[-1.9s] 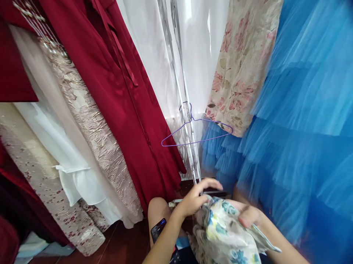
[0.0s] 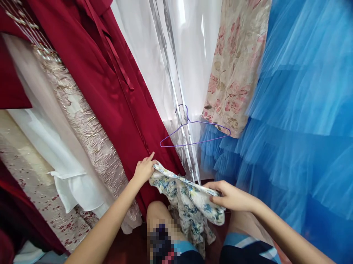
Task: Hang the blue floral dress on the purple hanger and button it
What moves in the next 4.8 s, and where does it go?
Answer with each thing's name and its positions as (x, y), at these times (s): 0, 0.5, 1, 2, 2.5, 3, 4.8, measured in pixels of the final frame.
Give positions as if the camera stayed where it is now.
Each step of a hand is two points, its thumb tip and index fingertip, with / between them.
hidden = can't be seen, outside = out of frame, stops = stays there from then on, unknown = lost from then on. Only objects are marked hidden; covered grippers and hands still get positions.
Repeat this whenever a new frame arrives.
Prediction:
blue floral dress: (189, 205) (183, 176) (192, 178) (201, 178) (195, 177) (200, 176) hidden
left hand: (151, 167)/(157, 165) (156, 141)/(159, 135) (171, 140)/(176, 140) (155, 140)/(155, 140) (157, 142)/(158, 140) (157, 150)/(156, 146) unknown
right hand: (215, 201)/(203, 196) (209, 155)/(204, 141) (214, 157)/(208, 151) (225, 146)/(227, 148) unknown

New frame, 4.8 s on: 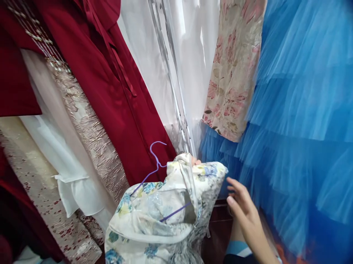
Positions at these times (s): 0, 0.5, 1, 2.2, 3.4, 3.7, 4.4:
blue floral dress: hidden (173, 223) (183, 184) (185, 190) (185, 193) (184, 193) (190, 180)
purple wire hanger: hidden (170, 177) (172, 129) (181, 141) stops
right hand: (231, 196)/(229, 181) (221, 155)/(220, 163) (210, 116)/(212, 124) (191, 192)/(193, 199) (193, 195)/(196, 201) (194, 198)/(199, 204) (192, 200)/(196, 208)

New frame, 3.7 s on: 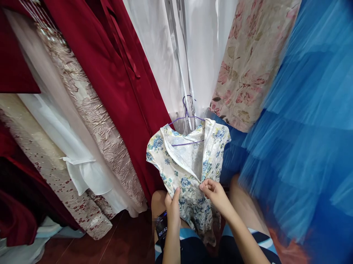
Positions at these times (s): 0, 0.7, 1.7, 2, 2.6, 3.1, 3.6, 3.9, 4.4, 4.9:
blue floral dress: (189, 180) (195, 168) (195, 164) (194, 165) (193, 162) (197, 162) (202, 176) (208, 186) (203, 204) (219, 227)
left hand: (178, 187)/(175, 182) (198, 188)/(200, 193) (205, 200)/(211, 200) (199, 192)/(202, 192) (186, 128)/(189, 130) (168, 118)/(170, 119) unknown
right hand: (199, 185)/(204, 190) (198, 186)/(202, 194) (189, 127)/(192, 132) (186, 124)/(190, 129) (189, 133)/(192, 138) (189, 142)/(194, 146) (196, 168)/(201, 171) (207, 181)/(213, 185) (207, 173)/(204, 190) (214, 201)/(207, 206)

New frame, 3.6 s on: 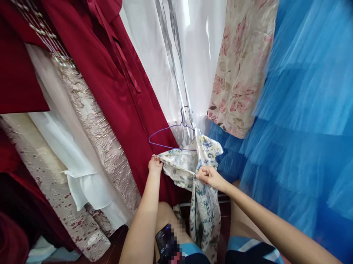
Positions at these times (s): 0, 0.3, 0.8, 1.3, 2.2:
blue floral dress: (203, 185) (210, 195) (206, 214) (222, 237) (206, 183)
right hand: (197, 176)/(202, 179) (209, 189)/(215, 193) (208, 181)/(206, 199) (215, 209)/(209, 215) (201, 130)/(207, 128)

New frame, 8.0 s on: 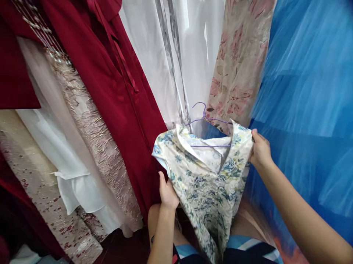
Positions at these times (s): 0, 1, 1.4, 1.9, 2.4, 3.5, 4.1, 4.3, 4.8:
blue floral dress: (205, 183) (193, 187) (194, 186) (194, 189) (189, 180) (198, 175) (200, 174) (201, 174) (200, 169)
purple wire hanger: (205, 130) (193, 134) (194, 132) (193, 135) stops
left hand: (162, 172)/(179, 166) (160, 187)/(158, 182) (163, 192)/(159, 186) (166, 191)/(163, 186) (172, 194)/(171, 188) (193, 201)/(182, 188) (202, 200)/(203, 194) (203, 201)/(203, 193) (207, 202)/(212, 205)
right hand: (252, 128)/(249, 133) (233, 130)/(227, 132) (232, 128)/(224, 129) (239, 164)/(243, 158) (205, 177)/(206, 181) (195, 191)/(199, 201) (199, 192)/(204, 203) (200, 191)/(204, 202) (200, 176)/(202, 184)

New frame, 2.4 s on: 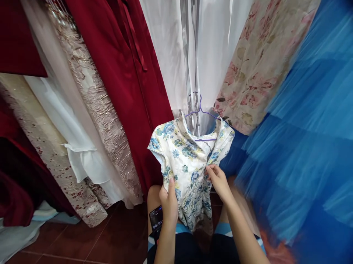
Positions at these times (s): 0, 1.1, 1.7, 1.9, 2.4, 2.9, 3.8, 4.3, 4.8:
blue floral dress: (190, 167) (200, 163) (202, 163) (203, 163) (203, 158) (201, 158) (199, 160) (202, 156) (208, 169)
left hand: (172, 178)/(172, 172) (192, 187)/(182, 174) (201, 187)/(202, 182) (201, 188)/(203, 181) (205, 190)/(210, 193) (208, 192)/(208, 196) (202, 118)/(202, 118) (184, 109)/(185, 117) (162, 133)/(165, 137)
right hand: (206, 166)/(207, 171) (195, 178)/(198, 187) (199, 179)/(202, 190) (200, 179)/(203, 189) (203, 165)/(203, 172) (201, 133)/(204, 142) (208, 115)/(207, 124) (203, 132)/(201, 138) (212, 171)/(212, 177)

